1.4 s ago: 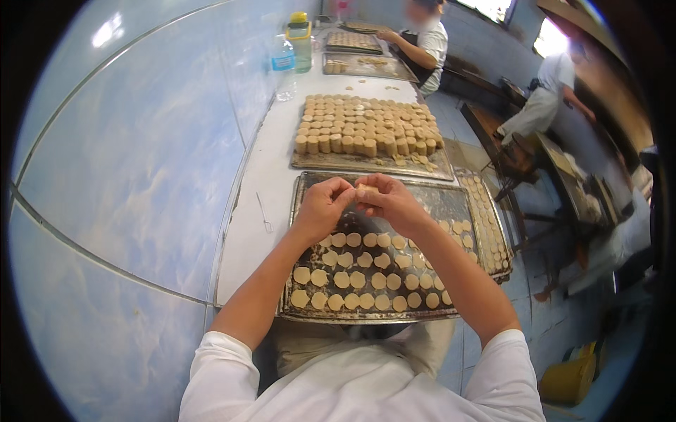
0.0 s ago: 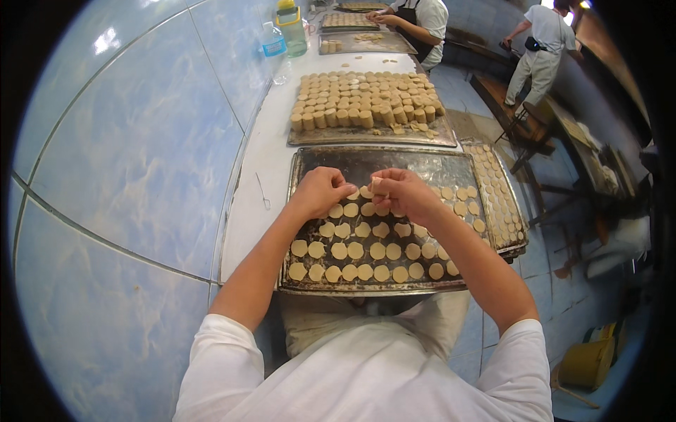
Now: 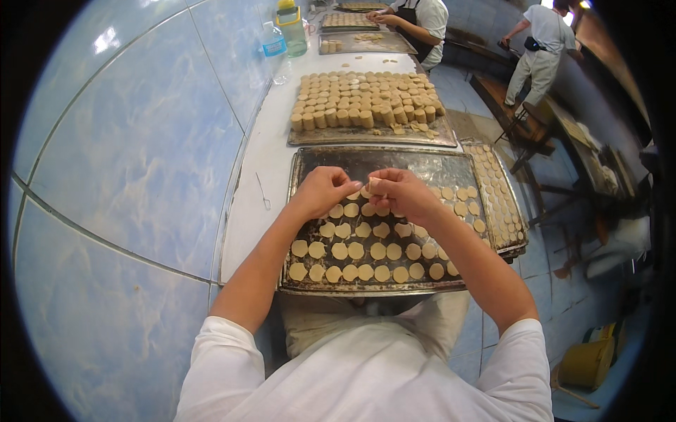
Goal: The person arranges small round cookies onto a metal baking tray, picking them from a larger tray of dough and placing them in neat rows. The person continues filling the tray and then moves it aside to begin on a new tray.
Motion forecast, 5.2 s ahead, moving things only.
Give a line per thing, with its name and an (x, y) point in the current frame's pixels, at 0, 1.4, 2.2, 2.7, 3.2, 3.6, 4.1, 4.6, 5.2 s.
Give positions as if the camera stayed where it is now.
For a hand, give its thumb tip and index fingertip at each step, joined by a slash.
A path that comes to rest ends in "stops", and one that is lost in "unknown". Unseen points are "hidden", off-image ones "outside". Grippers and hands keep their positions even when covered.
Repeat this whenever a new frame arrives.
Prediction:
stack of dough rounds: (375, 186) (334, 175) (363, 172) (383, 172) (399, 174) (413, 175) (430, 177) (426, 178) (454, 167)
left hand: (353, 185)/(345, 188) (318, 173)/(311, 176) (345, 170)/(332, 172) (370, 171)/(359, 174) (395, 172)/(384, 176) (411, 173)/(401, 176) (423, 173)/(414, 177) (416, 171)/(408, 169) (454, 164)/(445, 164)
right hand: (372, 180)/(368, 179) (329, 173)/(330, 169) (357, 168)/(356, 167) (380, 168)/(378, 165) (398, 171)/(395, 169) (413, 174)/(409, 169) (432, 174)/(432, 170) (432, 176)/(432, 175) (458, 168)/(454, 165)

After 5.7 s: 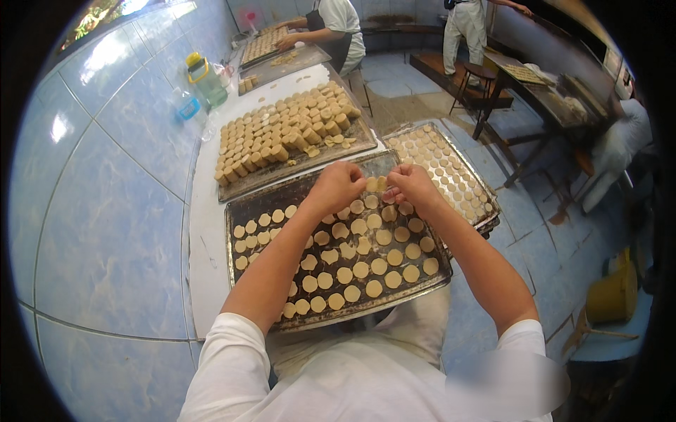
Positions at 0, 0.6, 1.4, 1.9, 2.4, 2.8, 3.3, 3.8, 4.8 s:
stack of dough rounds: hidden hidden hidden (363, 121) (371, 120) (288, 180) (264, 236) (253, 263) (272, 223)
left hand: (361, 183)/(355, 185) (226, 199)/(224, 199) (236, 206)/(234, 205) (239, 207)/(237, 207) (240, 210)/(239, 208) (251, 209)/(250, 207) (232, 242)/(235, 244) (246, 265)/(246, 268) (230, 222)/(227, 223)
right hand: (384, 177)/(384, 182) (339, 215)/(340, 213) (322, 136)/(324, 116) (362, 125)/(361, 110) (369, 119)/(374, 107) (281, 176)/(286, 171) (250, 226)/(256, 231) (251, 264)/(262, 268) (263, 225)/(263, 219)

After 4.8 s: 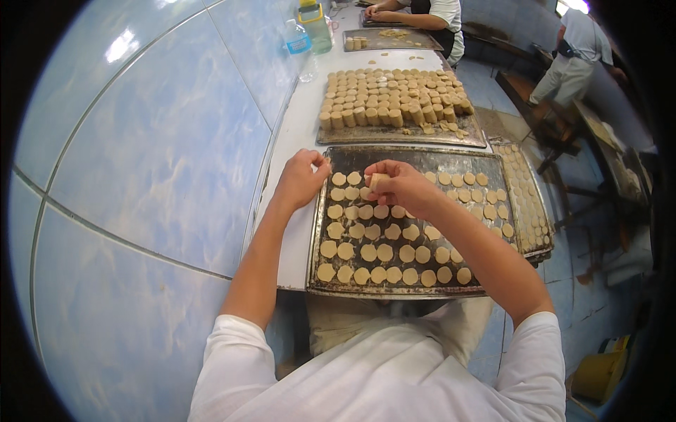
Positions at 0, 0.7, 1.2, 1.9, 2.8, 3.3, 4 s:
stack of dough rounds: (378, 183) (379, 158) (390, 156) (409, 161) (421, 161) (438, 163) (460, 162)
left hand: (329, 166)/(321, 167) (354, 156)/(343, 158) (369, 155)/(359, 157) (371, 171)/(370, 168) (418, 157)/(408, 159) (432, 159)/(419, 161) (459, 159)/(450, 162)
right hand: (371, 180)/(366, 175) (373, 154)/(371, 153) (385, 154)/(383, 150) (404, 160)/(401, 152) (418, 161)/(415, 153) (437, 159)/(435, 156) (460, 162)/(455, 156)

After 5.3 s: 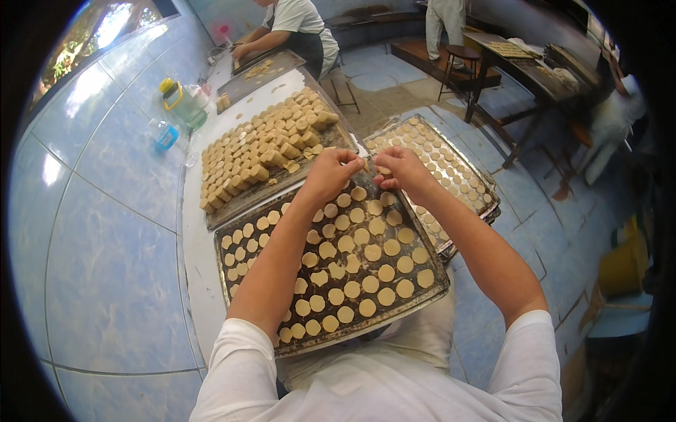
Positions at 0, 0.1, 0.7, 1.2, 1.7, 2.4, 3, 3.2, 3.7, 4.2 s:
dark metal baking tray: (323, 256) (323, 256) (323, 256) (323, 256) (323, 256) (323, 252) (324, 255) (367, 203) (477, 141) (432, 171)
stack of dough rounds: (382, 167) (373, 165) (390, 167) (390, 175) (405, 181) hidden hidden hidden hidden hidden
left hand: (361, 163)/(357, 171) (365, 162)/(362, 168) (376, 175)/(372, 175) (386, 173)/(381, 178) (359, 182)/(352, 180) (230, 313)/(231, 314) (179, 292)/(211, 283) (177, 258)/(227, 248) (344, 311)/(341, 301) (338, 312)/(335, 304)
right hand: (373, 158)/(375, 163) (367, 162)/(369, 168) (393, 167)/(388, 159) (386, 174)/(389, 176) (412, 170)/(406, 170) (449, 254)/(449, 247) (454, 323)/(433, 302) (499, 307)/(478, 288) (513, 222)/(509, 208) (451, 228)/(448, 223)

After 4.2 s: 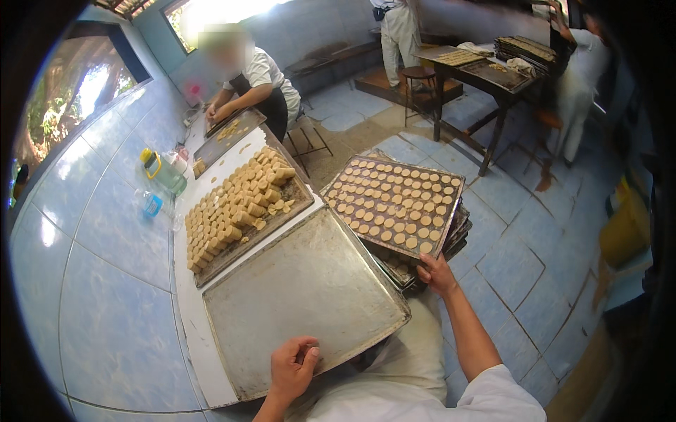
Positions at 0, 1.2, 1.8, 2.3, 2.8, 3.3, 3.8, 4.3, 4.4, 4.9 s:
stack of dough rounds: hidden hidden hidden hidden (285, 183) (286, 176) (290, 310) (380, 314) (407, 307) (368, 341)
left hand: (315, 348)/(312, 341) (356, 344)/(354, 342) (354, 328)/(350, 325) (196, 291)/(200, 291) (208, 286)/(211, 288) (211, 286)/(214, 288) (251, 320)/(249, 316) (307, 324)/(308, 324) (336, 331)/(337, 330) (353, 346)/(352, 346)
right hand: (422, 252)/(419, 247) (370, 345)/(372, 342) (407, 316)/(410, 311) (327, 301)/(321, 288) (287, 186)/(283, 174) (279, 180)/(283, 168) (287, 317)/(285, 300) (378, 320)/(372, 301) (401, 315)/(397, 294) (369, 343)/(364, 329)

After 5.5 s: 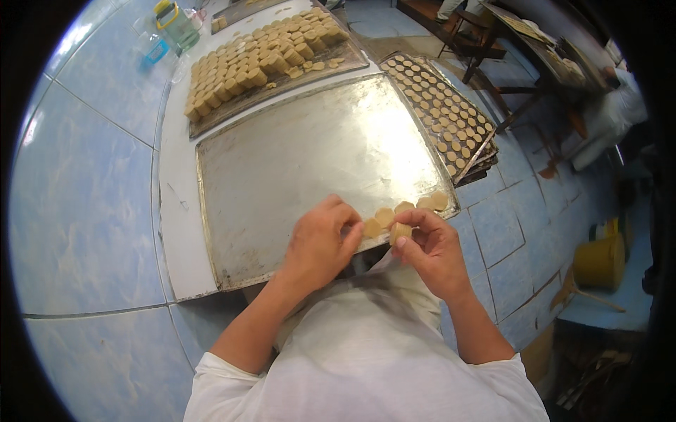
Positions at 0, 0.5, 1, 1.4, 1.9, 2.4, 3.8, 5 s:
stack of dough rounds: (400, 234) (375, 240) (336, 249) (315, 254) (291, 262) (275, 265) hidden hidden
left hand: (364, 231)/(358, 229) (339, 243)/(335, 241) (321, 258)/(314, 258) (301, 262)/(295, 262) (277, 266)/(273, 268) (256, 268)/(252, 270) (198, 243)/(197, 246) (231, 232)/(226, 229)
right hand: (395, 242)/(394, 220) (372, 249)/(368, 229) (339, 260)/(333, 239) (317, 263)/(310, 244) (296, 266)/(288, 251) (277, 268)/(279, 255) (293, 142)/(287, 125) (240, 210)/(242, 199)

